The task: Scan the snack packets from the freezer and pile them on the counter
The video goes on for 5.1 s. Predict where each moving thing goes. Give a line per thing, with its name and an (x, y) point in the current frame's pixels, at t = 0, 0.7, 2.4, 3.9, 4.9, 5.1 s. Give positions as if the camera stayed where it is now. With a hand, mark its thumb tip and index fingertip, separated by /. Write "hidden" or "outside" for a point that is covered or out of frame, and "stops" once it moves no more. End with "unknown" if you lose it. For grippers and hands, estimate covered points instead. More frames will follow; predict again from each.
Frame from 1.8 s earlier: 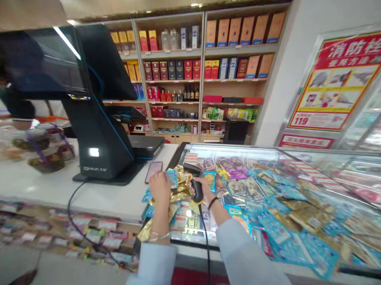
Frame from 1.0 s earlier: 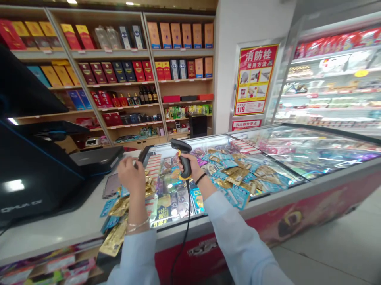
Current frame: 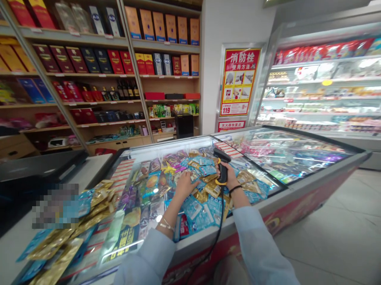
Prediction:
black and yellow barcode scanner: (223, 165) (220, 166) (226, 173) (117, 198) stops
blue snack packet: (194, 177) (179, 165) (170, 162) (97, 202) (103, 204) (102, 204)
left hand: (198, 181)/(193, 174) (181, 169)/(177, 162) (159, 175)/(152, 164) (63, 214)/(58, 215) (74, 211)/(73, 207) (70, 212)/(72, 208)
right hand: (221, 163)/(218, 162) (217, 165)/(216, 166) (224, 171)/(221, 170) (115, 196)/(114, 197) stops

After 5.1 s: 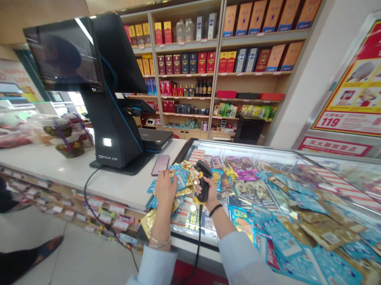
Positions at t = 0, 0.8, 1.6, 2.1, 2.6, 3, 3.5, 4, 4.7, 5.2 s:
black and yellow barcode scanner: (204, 180) (259, 168) (376, 217) (375, 216) (378, 218) (360, 217) (354, 215) (357, 216) (357, 205) (218, 173)
blue snack packet: hidden hidden (286, 195) (285, 195) (272, 178) (263, 165) (261, 170) (260, 170) (221, 160) (168, 168)
left hand: (173, 175)/(173, 172) (200, 164)/(196, 163) (293, 198)/(294, 197) (279, 187)/(279, 190) unknown
right hand: (203, 178)/(201, 179) (258, 166)/(254, 163) (378, 213)/(365, 206) (376, 213)/(365, 207) (376, 213)/(364, 206) (360, 213)/(346, 208) (351, 212)/(342, 210) (355, 213)/(343, 209) (357, 205)/(346, 197) (217, 172)/(214, 172)

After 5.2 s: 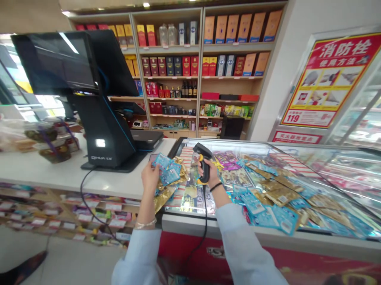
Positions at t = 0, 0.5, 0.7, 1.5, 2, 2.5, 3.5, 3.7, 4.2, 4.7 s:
black and yellow barcode scanner: (204, 162) (195, 169) (195, 169) (198, 168) (262, 156) (314, 182) (321, 186) (320, 186) (315, 184) (281, 170)
blue snack packet: (162, 163) (168, 171) (168, 170) (166, 172) stops
blue snack packet: hidden hidden hidden hidden hidden hidden (245, 169) (246, 170) (246, 162) (238, 153)
left hand: (158, 165)/(157, 163) (163, 171)/(155, 171) (163, 171)/(156, 172) (156, 168)/(151, 166) (191, 152)/(187, 151) (248, 168)/(246, 166) (242, 167)/(237, 163) (245, 175)/(239, 162) (245, 169)/(237, 153) (236, 158)/(224, 146)
right hand: (204, 160)/(201, 161) (194, 166)/(192, 170) (194, 166)/(192, 167) (197, 165)/(194, 169) (261, 154)/(257, 152) (312, 180)/(306, 178) (321, 184)/(316, 182) (320, 184)/(315, 182) (315, 181)/(310, 180) (277, 167)/(274, 167)

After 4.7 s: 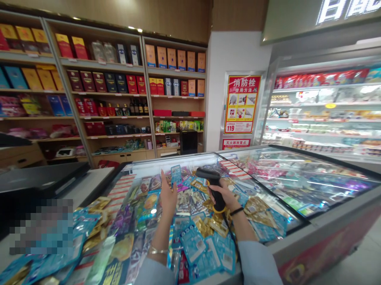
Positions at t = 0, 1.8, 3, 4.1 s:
black and yellow barcode scanner: (214, 188) (129, 204) (114, 212) (218, 175)
blue snack packet: (176, 175) (36, 225) (68, 230) (57, 236)
left hand: (174, 182)/(160, 170) (8, 235)/(25, 216) (46, 231)/(53, 226) (149, 184)/(152, 181)
right hand: (209, 185)/(209, 185) (123, 202)/(123, 204) (111, 209)/(110, 212) (215, 172)/(211, 169)

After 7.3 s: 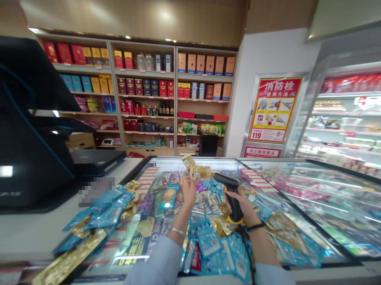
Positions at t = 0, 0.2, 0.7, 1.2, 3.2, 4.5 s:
black and yellow barcode scanner: (231, 195) (231, 197) (178, 199) (150, 211) (240, 204) (227, 195)
gold snack packet: (198, 169) (184, 167) (128, 184) hidden (141, 216) (141, 216)
left hand: (193, 175)/(190, 177) (177, 172)/(174, 176) (116, 188)/(110, 192) unknown
right hand: (227, 191)/(227, 194) (224, 192)/(224, 194) (173, 195)/(174, 201) (145, 207)/(146, 212) (236, 200)/(234, 199) (223, 190)/(222, 192)

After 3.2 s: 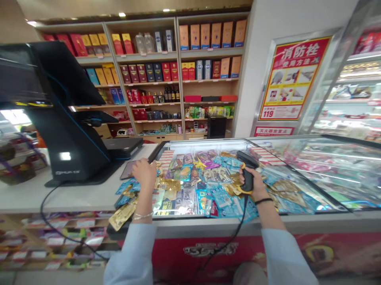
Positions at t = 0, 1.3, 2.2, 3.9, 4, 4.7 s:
black and yellow barcode scanner: (248, 171) (236, 166) (235, 170) (182, 177) (181, 179) hidden
blue snack packet: hidden (200, 155) (203, 148) (137, 175) (138, 176) (142, 175)
left hand: (154, 162)/(147, 161) (199, 159)/(195, 158) (202, 153)/(200, 153) (128, 176)/(125, 172) (130, 176)/(127, 174) (135, 169)/(130, 171)
right hand: (245, 168)/(242, 168) (233, 163)/(232, 165) (231, 167)/(229, 169) (180, 173)/(179, 176) (178, 176)/(178, 179) unknown

